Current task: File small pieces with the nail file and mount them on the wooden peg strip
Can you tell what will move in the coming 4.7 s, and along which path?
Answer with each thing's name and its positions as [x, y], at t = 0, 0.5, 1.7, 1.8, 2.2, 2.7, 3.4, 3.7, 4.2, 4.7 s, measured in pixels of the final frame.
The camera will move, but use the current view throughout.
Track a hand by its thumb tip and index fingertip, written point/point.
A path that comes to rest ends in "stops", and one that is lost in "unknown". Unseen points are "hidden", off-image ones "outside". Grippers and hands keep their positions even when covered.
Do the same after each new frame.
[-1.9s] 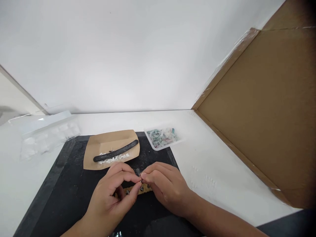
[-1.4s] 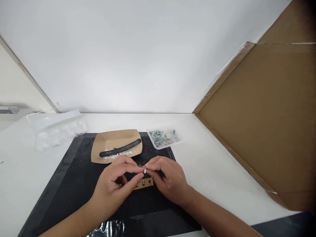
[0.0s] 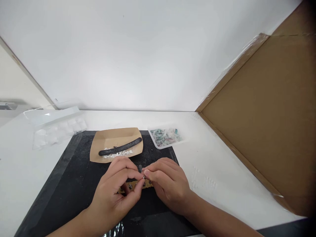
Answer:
small dark artificial nail tip: [144, 176] [142, 182] [144, 175] [144, 176] [144, 178] [146, 185] [146, 180] [146, 178] [146, 183] [144, 180]
left hand: [140, 181]/[144, 181] [137, 183]/[141, 182] [141, 180]/[143, 178] [141, 180]/[144, 179] [141, 183]/[144, 180] [144, 187]/[147, 187] [141, 184]/[145, 181] [140, 182]/[145, 177] [140, 183]/[147, 184] [136, 184]/[144, 181]
right hand: [151, 172]/[147, 179] [145, 182]/[145, 182] [150, 177]/[147, 181] [149, 177]/[148, 183] [148, 179]/[148, 182] [152, 179]/[148, 182] [149, 178]/[145, 178] [151, 176]/[143, 179] [149, 182]/[151, 196] [147, 179]/[150, 194]

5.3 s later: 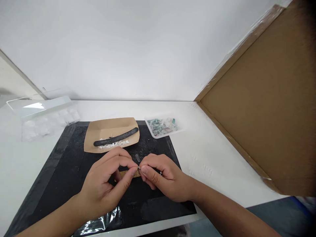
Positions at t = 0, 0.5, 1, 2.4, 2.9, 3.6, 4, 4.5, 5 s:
small dark artificial nail tip: [139, 169] [138, 168] [139, 168] [139, 167] [139, 167] [138, 167] [138, 168] [139, 169] [139, 182]
left hand: [131, 170]/[137, 170] [133, 168]/[136, 167] [133, 171]/[139, 168] [133, 170]/[138, 168] [132, 171]/[138, 169] [132, 171]/[137, 170] [132, 172]/[136, 170] [131, 175]/[137, 171] [137, 185]/[137, 183]
right hand: [142, 168]/[146, 183] [142, 168]/[148, 184] [141, 166]/[148, 181] [142, 168]/[147, 182] [141, 168]/[146, 182] [138, 169]/[146, 180] [139, 169]/[146, 182] [139, 169]/[147, 182] [140, 183]/[148, 196]

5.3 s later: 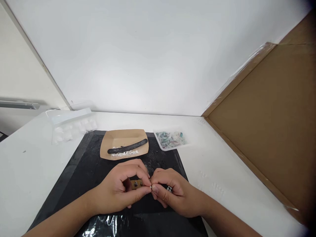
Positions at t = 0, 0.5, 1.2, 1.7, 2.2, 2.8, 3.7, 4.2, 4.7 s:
small dark artificial nail tip: [151, 188] [151, 187] [149, 186] [150, 183] [151, 178] [149, 175] [150, 172] [149, 175] [149, 177]
left hand: [148, 192]/[149, 188] [149, 189]/[150, 188] [149, 192]/[149, 188] [148, 186]/[148, 185] [146, 179]/[152, 177] [145, 177]/[148, 186] [144, 177]/[152, 174] [146, 177]/[150, 176] [147, 178]/[149, 178]
right hand: [152, 188]/[157, 201] [151, 186]/[157, 199] [150, 186]/[153, 196] [149, 181]/[153, 193] [151, 177]/[153, 188] [150, 173]/[153, 187] [152, 172]/[153, 185] [153, 173]/[155, 189] [151, 176]/[153, 189]

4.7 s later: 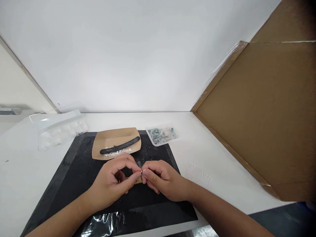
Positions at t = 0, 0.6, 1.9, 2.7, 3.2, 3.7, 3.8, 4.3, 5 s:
left hand: [139, 173]/[141, 173] [137, 178]/[142, 180] [136, 173]/[136, 174] [138, 172]/[141, 173] [140, 172]/[141, 174] [140, 174]/[141, 176] [140, 175]/[142, 177] [139, 174]/[141, 172] [139, 171]/[140, 171]
right hand: [142, 171]/[146, 183] [143, 176]/[143, 183] [143, 176]/[138, 176] [146, 172]/[145, 177] [145, 175]/[145, 179] [145, 176]/[144, 179] [145, 176]/[145, 181] [146, 170]/[145, 173] [144, 175]/[144, 175]

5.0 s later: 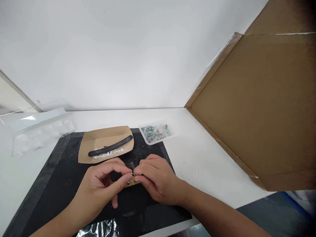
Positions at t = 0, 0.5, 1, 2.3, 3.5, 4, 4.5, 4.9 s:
small dark artificial nail tip: [133, 174] [133, 175] [134, 178] [131, 177] [130, 179] [133, 182] [133, 177] [132, 170]
left hand: [130, 175]/[131, 174] [130, 178]/[132, 178] [130, 180]/[131, 177] [128, 180]/[129, 182] [130, 179]/[130, 182] [131, 183]/[133, 183] [130, 179]/[129, 182] [128, 175]/[131, 173]
right hand: [136, 179]/[136, 179] [135, 177]/[135, 178] [136, 180]/[136, 181] [135, 179]/[134, 182] [134, 180]/[134, 185] [136, 180]/[136, 185] [135, 176]/[130, 177] [136, 172]/[130, 172]

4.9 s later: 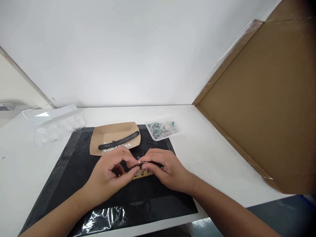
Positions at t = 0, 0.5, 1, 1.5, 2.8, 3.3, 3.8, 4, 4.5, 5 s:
small dark artificial nail tip: [140, 163] [140, 165] [139, 167] [139, 167] [142, 176] [144, 182] [144, 181] [144, 178] [142, 171] [129, 177]
left hand: [136, 167]/[138, 166] [139, 166]/[140, 169] [139, 166]/[139, 174] [139, 165]/[138, 172] [138, 177]/[143, 177] [140, 182]/[145, 184] [144, 182]/[144, 180] [144, 181]/[144, 178] [140, 173]/[140, 169] [135, 171]/[136, 172]
right hand: [143, 165]/[138, 165] [144, 166]/[143, 174] [143, 168]/[142, 177] [143, 169]/[142, 177] [144, 173]/[141, 177] [146, 175]/[146, 182] [148, 173]/[148, 182] [150, 170]/[149, 181] [146, 170]/[144, 174] [151, 150]/[149, 151]

